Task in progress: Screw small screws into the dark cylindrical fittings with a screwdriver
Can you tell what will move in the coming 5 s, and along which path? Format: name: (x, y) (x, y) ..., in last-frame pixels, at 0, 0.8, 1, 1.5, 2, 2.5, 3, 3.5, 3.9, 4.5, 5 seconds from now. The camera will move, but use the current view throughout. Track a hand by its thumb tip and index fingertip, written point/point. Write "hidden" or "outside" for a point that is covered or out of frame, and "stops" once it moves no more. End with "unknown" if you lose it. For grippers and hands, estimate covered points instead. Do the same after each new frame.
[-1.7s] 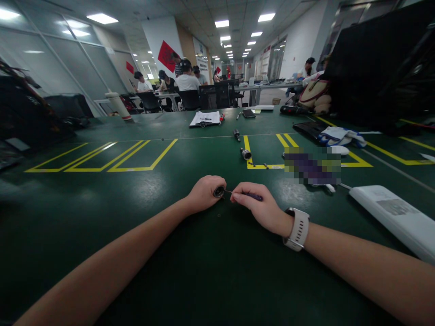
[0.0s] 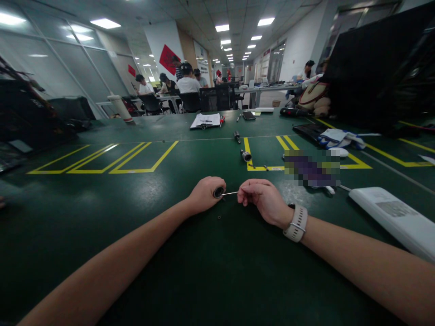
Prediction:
dark cylindrical fitting with silver rim: (218, 192) (218, 192) (217, 188) (200, 170) (201, 173) (206, 188) (212, 193) (220, 202) (223, 208) (223, 212) (218, 192)
purple-handled screwdriver: (245, 191) (248, 193) (249, 190) (223, 215) (255, 207) (260, 210) (259, 232) (262, 240) (254, 246) (252, 253) (259, 218)
tiny ring-shaped metal screw: hidden hidden (224, 200) (224, 200) (224, 200) (237, 238) (239, 236) (231, 208) hidden hidden hidden
left hand: (223, 192)/(222, 195) (223, 191)/(223, 194) (221, 187)/(219, 190) (208, 169)/(202, 166) (214, 176)/(207, 166) (209, 193)/(210, 179) (216, 198)/(214, 183) (225, 205)/(224, 190) (228, 210)/(228, 196) (228, 211)/(229, 201) (220, 197)/(217, 186)
right hand: (243, 189)/(240, 195) (243, 192)/(242, 199) (245, 188)/(244, 196) (220, 223)/(212, 220) (247, 215)/(237, 209) (251, 206)/(252, 220) (245, 234)/(251, 247) (248, 241)/(242, 240) (241, 243)/(235, 239) (240, 247)/(234, 246) (250, 212)/(252, 227)

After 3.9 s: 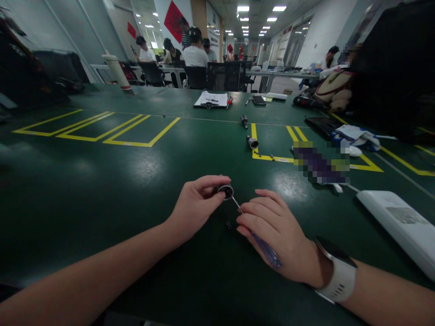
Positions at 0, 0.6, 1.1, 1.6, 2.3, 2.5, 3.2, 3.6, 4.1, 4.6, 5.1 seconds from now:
dark cylindrical fitting with silver rim: (225, 193) (225, 197) (222, 175) (220, 176) (225, 182) (229, 187) (229, 199) (230, 198) (229, 198) (229, 198) (221, 180)
purple-handled screwdriver: (257, 236) (254, 243) (265, 208) (262, 208) (270, 241) (270, 236) (263, 238) (262, 237) (260, 241) (257, 242) (262, 207)
tiny ring-shaped metal screw: (230, 227) (230, 227) (230, 227) (230, 227) (231, 204) hidden hidden hidden hidden hidden hidden
left hand: (231, 195)/(232, 180) (230, 196)/(232, 186) (224, 181)/(221, 168) (220, 179)/(219, 168) (224, 181)/(225, 172) (229, 188)/(229, 176) (235, 196)/(236, 186) (235, 197)/(239, 186) (234, 195)/(238, 185) (234, 196)/(237, 186) (227, 187)/(223, 171)
right hand: (243, 231)/(236, 227) (241, 235)/(234, 233) (256, 200)/(256, 216) (248, 201)/(249, 218) (252, 236)/(247, 240) (252, 231)/(247, 231) (245, 229)/(241, 230) (244, 229)/(241, 229) (244, 232)/(239, 231) (242, 231)/(236, 228) (251, 204)/(247, 215)

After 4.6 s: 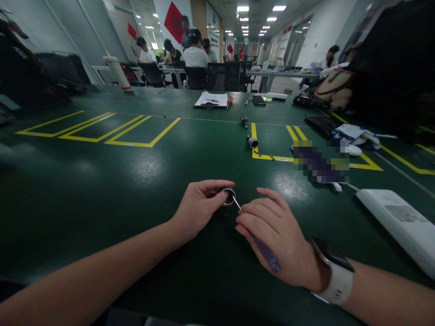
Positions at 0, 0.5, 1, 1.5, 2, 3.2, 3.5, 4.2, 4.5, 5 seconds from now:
dark cylindrical fitting with silver rim: (228, 197) (221, 179) (225, 180) (232, 193) (233, 198) (215, 173) (218, 160) (215, 163) stops
purple-handled screwdriver: (256, 239) (261, 205) (258, 227) (267, 230) (264, 231) (265, 199) (251, 166) (245, 172) stops
tiny ring-shaped metal screw: (226, 215) (226, 215) (230, 213) (233, 192) hidden hidden hidden hidden hidden hidden
left hand: (234, 194)/(237, 185) (227, 186)/(223, 170) (227, 185)/(224, 172) (234, 196)/(234, 183) (233, 198)/(237, 186) (224, 183)/(224, 164) (226, 167)/(222, 158) (225, 167)/(219, 166) stops
right hand: (242, 229)/(235, 226) (250, 202)/(247, 213) (246, 225)/(246, 234) (252, 226)/(247, 227) (248, 226)/(243, 228) (250, 201)/(243, 200) (243, 158)/(234, 166) (236, 169)/(232, 170) stops

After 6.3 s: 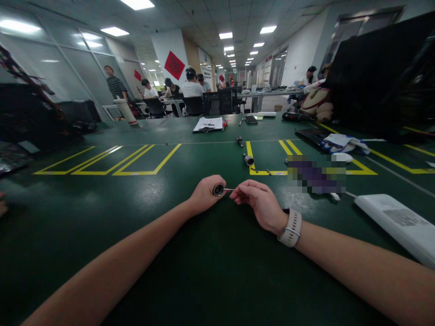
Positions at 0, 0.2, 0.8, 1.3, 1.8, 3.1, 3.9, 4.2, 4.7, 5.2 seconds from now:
right hand: (239, 188)/(237, 192) (238, 190)/(233, 195) (240, 187)/(238, 192) (237, 191)/(234, 196) (239, 187)/(237, 191) (240, 187)/(237, 192) (242, 191)/(242, 197) (242, 189)/(242, 195) (232, 197)/(228, 204) (234, 196)/(233, 206)

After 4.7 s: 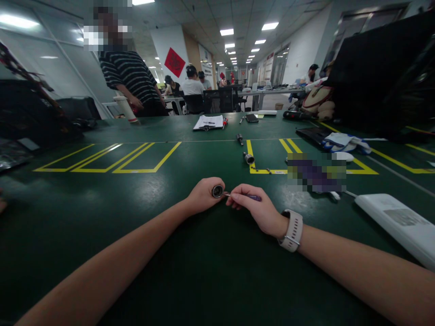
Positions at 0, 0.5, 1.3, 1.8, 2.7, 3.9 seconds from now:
right hand: (232, 196)/(228, 203) (234, 194)/(232, 205) (236, 193)/(233, 203) (241, 186)/(238, 192) (240, 187)/(238, 193) (235, 192)/(231, 201)

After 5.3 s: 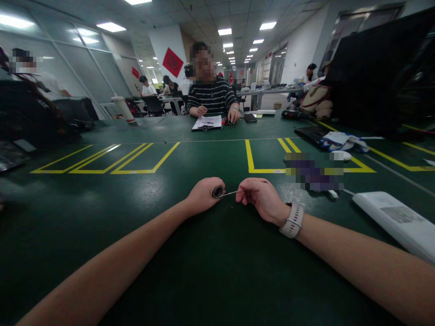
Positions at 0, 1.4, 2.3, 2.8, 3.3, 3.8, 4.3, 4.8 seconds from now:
right hand: (241, 186)/(239, 193) (232, 193)/(230, 203) (239, 186)/(237, 194) (236, 192)/(234, 202) (240, 184)/(239, 192) (236, 190)/(235, 200) (239, 185)/(239, 194) (244, 186)/(246, 195)

